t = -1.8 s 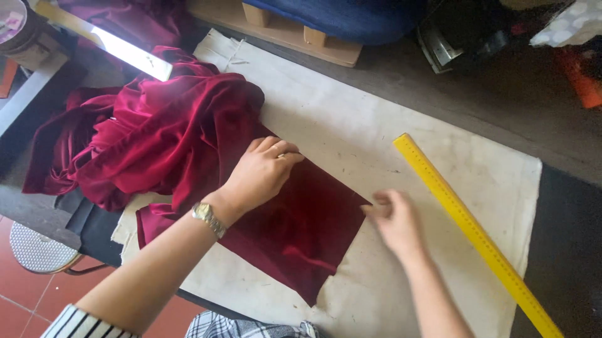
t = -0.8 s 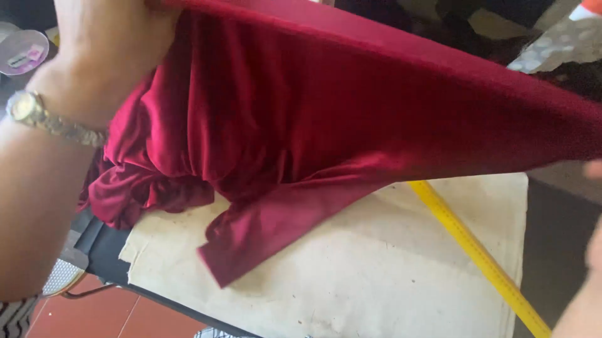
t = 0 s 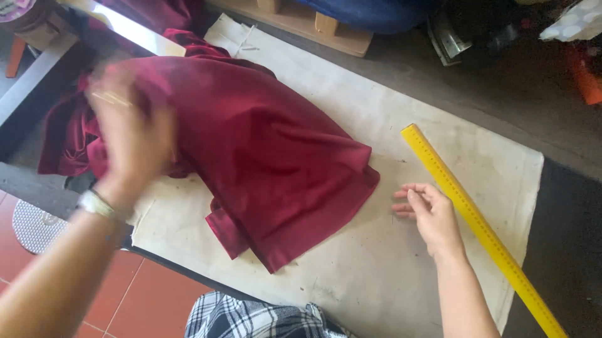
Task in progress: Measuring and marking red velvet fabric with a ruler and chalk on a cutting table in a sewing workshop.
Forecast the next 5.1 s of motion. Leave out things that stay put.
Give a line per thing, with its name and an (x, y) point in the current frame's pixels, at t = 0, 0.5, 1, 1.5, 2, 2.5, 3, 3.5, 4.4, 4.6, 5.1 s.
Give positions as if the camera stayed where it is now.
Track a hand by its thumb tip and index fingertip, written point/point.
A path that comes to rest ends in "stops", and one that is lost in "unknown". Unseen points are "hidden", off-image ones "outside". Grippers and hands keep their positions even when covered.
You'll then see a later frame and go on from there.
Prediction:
red velvet garment: (216, 146) (210, 146) (189, 123) (206, 104) (356, 24) (299, 101) (286, 119) (307, 100) (302, 108) (297, 141) (296, 152)
left hand: (155, 109)/(132, 74) (256, 231)/(268, 231) (119, 80)/(97, 55) (190, 84)/(188, 36) outside (150, 126)/(172, 123) (237, 159)/(235, 118) (276, 57)/(284, 49) (171, 138)/(182, 132) (131, 173)/(145, 167) (246, 142)/(242, 126)
right hand: (408, 193)/(400, 190) (366, 184)/(367, 177) (313, 179)/(343, 147) (361, 155)/(365, 143) (506, 191)/(530, 172) (451, 190)/(448, 186) (386, 155)/(401, 152) (457, 165)/(459, 162) (479, 203)/(483, 205) (443, 242)/(444, 245) (408, 168)/(417, 167)

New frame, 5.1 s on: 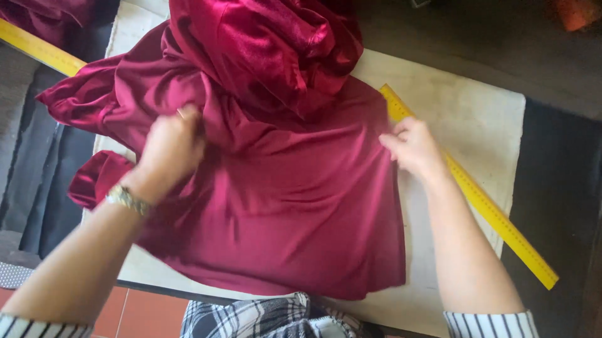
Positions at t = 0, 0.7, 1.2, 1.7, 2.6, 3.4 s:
red velvet garment: (259, 141) (254, 107) (253, 112) (251, 121) (265, 131) (261, 106)
left hand: (199, 139)/(190, 122) (161, 159)/(149, 133) (155, 148)/(151, 132) (159, 205)/(175, 189) (195, 153)/(185, 137) (101, 253)/(76, 240)
right hand: (385, 137)/(394, 133) (412, 196)/(411, 199) (395, 214)/(400, 217) (396, 225)/(398, 226) (394, 148)/(403, 149) (425, 190)/(427, 174)

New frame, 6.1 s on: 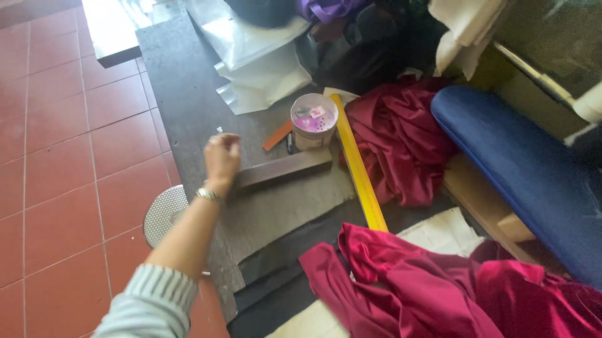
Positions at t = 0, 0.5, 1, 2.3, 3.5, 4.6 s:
small white tailor's chalk: (220, 130) (285, 201) (407, 337) outside outside outside
left hand: (236, 142)/(237, 139) (218, 130)/(211, 131) (405, 335)/(404, 331) outside outside outside

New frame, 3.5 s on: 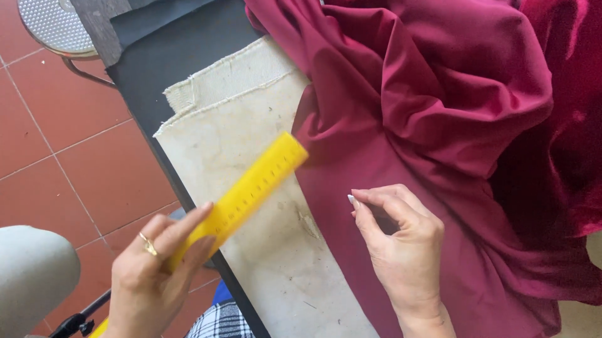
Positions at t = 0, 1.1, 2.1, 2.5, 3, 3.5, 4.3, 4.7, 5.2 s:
long yellow ruler: (174, 253) outside (248, 327) (156, 286) (63, 205) (96, 244) (128, 279) (129, 287) (122, 291)
small white tailor's chalk: (352, 199) outside (502, 336) (487, 313) (460, 283) (463, 219) (485, 246) (469, 244) (464, 244)
left hand: (205, 241)/(204, 207) outside/(348, 337) (345, 337)/(348, 289) (334, 294)/(347, 239) (230, 162)/(256, 134) (228, 185)/(255, 152) (228, 224)/(251, 192) (226, 243)/(250, 210) (227, 236)/(253, 207)
right hand: (357, 203)/(351, 196) outside/(429, 335) (495, 328)/(495, 320) (479, 302)/(487, 297) (453, 284)/(462, 269) (455, 223)/(459, 213) (479, 252)/(483, 244) (466, 249)/(469, 242) (460, 247)/(465, 241)

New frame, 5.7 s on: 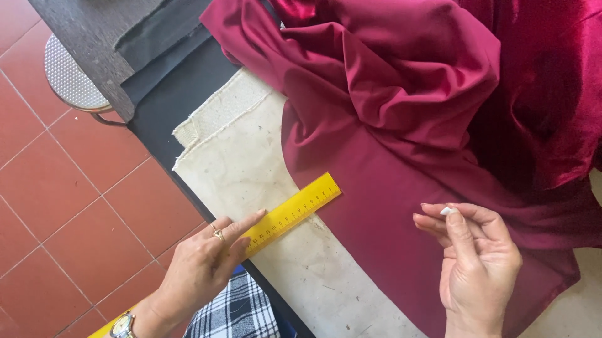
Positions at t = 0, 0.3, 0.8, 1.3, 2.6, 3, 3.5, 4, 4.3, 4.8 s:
red velvet garment: (451, 146) (451, 146) (451, 146) (451, 146) (451, 146) (451, 146) (489, 123) (482, 111) (510, 108) (583, 142)
long yellow ruler: (165, 298) (166, 296) (167, 291) (166, 291) (148, 135) (175, 61) (190, 20) stops
small white tailor's chalk: (448, 211) (448, 210) (440, 208) (436, 210) (516, 274) (476, 313) (337, 269) (554, 294) outside outside
left hand: (244, 240)/(261, 209) (242, 238)/(260, 211) (244, 237)/(261, 210) (243, 236)/(260, 209) (155, 34)/outside outside (358, 172)/(357, 164) (333, 147)/(362, 133) (356, 45)/outside outside
right hand: (451, 214)/(452, 209) (449, 214)/(452, 207) (442, 212)/(444, 208) (437, 213)/(441, 210) (515, 278)/(514, 274) (471, 322)/(465, 316) (341, 273)/(332, 274) (549, 309)/(552, 308) outside outside

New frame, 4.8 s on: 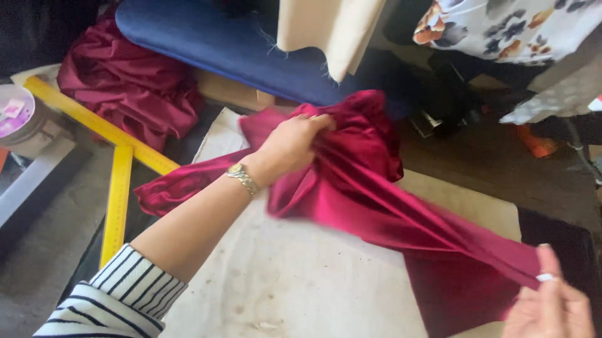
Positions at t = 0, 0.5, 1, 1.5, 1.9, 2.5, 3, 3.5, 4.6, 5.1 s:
red velvet garment: (357, 188) (368, 169) (382, 232) (387, 240) (379, 232) (373, 221) (375, 232) (372, 237) (375, 228) (369, 226)
small white tailor's chalk: (546, 277) (597, 294) outside (468, 237) (441, 236) (465, 326) outside (407, 251) (493, 329) outside
left hand: (305, 146)/(333, 131) (358, 163)/(374, 157) (300, 298)/(297, 274) (326, 171)/(313, 153) (322, 246)/(321, 244) (292, 260)/(272, 250) (250, 269)/(241, 256) (286, 249)/(273, 228) (272, 262)/(255, 255) (245, 256)/(235, 253)
right hand: (553, 282)/(543, 291) (586, 304)/(585, 317) outside/(514, 326) (468, 238)/(468, 239) (445, 235)/(446, 236) (467, 325)/(463, 328) outside (411, 249)/(410, 247) (496, 324)/(488, 318) outside

